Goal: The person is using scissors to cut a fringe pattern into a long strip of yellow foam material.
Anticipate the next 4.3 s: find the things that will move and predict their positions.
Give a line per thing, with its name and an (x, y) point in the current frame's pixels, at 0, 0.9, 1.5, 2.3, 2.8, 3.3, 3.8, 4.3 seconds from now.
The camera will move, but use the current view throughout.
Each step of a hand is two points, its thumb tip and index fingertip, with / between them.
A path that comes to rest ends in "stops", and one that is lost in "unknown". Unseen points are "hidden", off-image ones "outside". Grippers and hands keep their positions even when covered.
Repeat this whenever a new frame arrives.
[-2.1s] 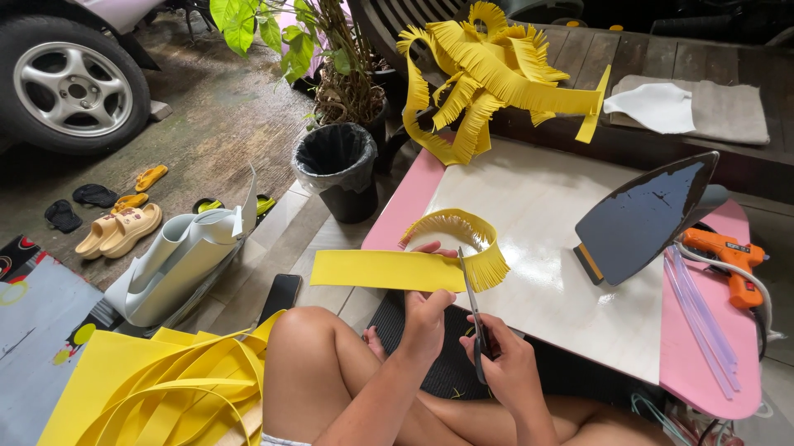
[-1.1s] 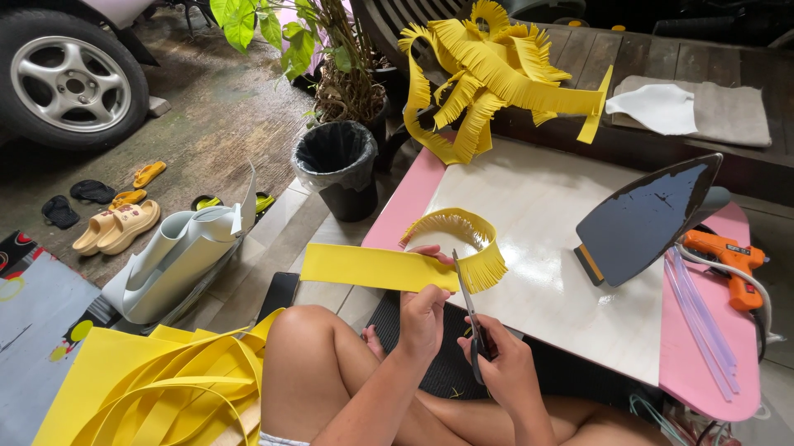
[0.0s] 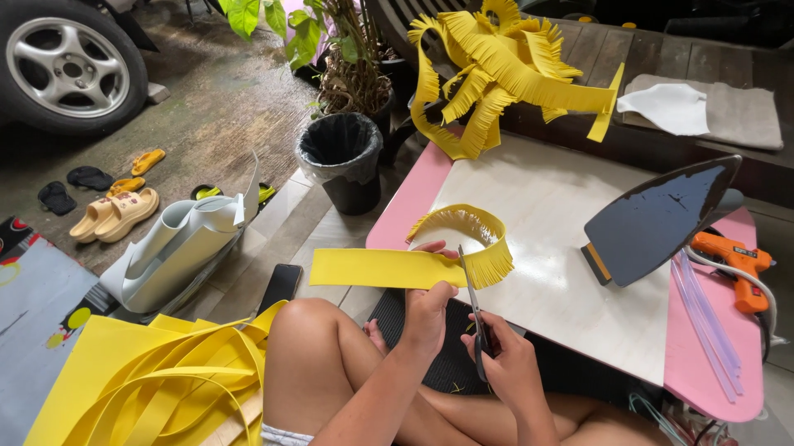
yellow foam strip, partly fringed: (454, 270) (451, 274) (477, 290) (471, 271) stops
black-handled scissors: (476, 315) (516, 353) (507, 356) (500, 337) (489, 327) stops
left hand: (453, 292)/(443, 244) (450, 290)/(454, 280) (469, 298)/(476, 302) (465, 277)/(473, 277) (465, 280)/(471, 282) stops
right hand: (463, 343)/(473, 318) (499, 381)/(516, 353) (488, 379)/(503, 359) (482, 356)/(494, 342) (471, 344)/(480, 330) (469, 345)/(480, 338) (463, 343)/(479, 334) (457, 346)/(479, 334)

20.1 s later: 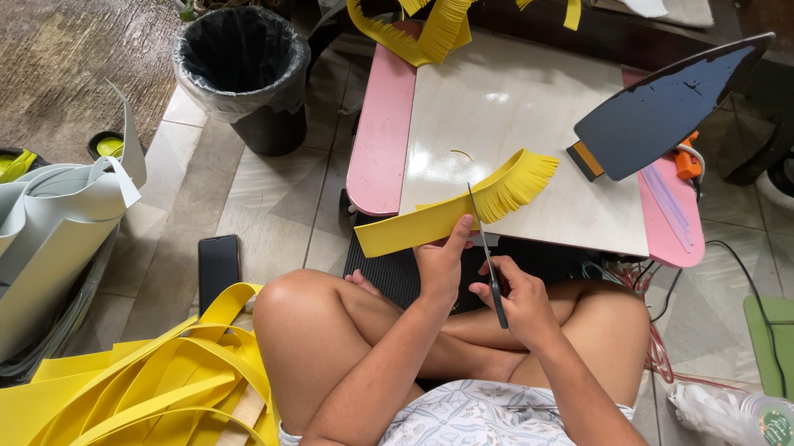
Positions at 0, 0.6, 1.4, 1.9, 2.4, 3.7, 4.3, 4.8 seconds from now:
yellow foam strip, partly fringed: (471, 207) (471, 208) (473, 209) (473, 206) (495, 223) (474, 206) stops
black-handled scissors: (488, 256) (487, 256) (488, 261) (491, 258) (505, 249) (488, 256) stops
left hand: (470, 220)/(460, 213) (472, 220)/(460, 213) (476, 223)/(465, 215) (464, 216)/(459, 214) (487, 229)/(486, 235) (466, 220)/(457, 215) stops
right hand: (471, 284)/(481, 274) (471, 283)/(482, 275) (471, 289)/(481, 272) (475, 287)/(482, 279) (492, 268)/(483, 258) (473, 282)/(475, 274) stops

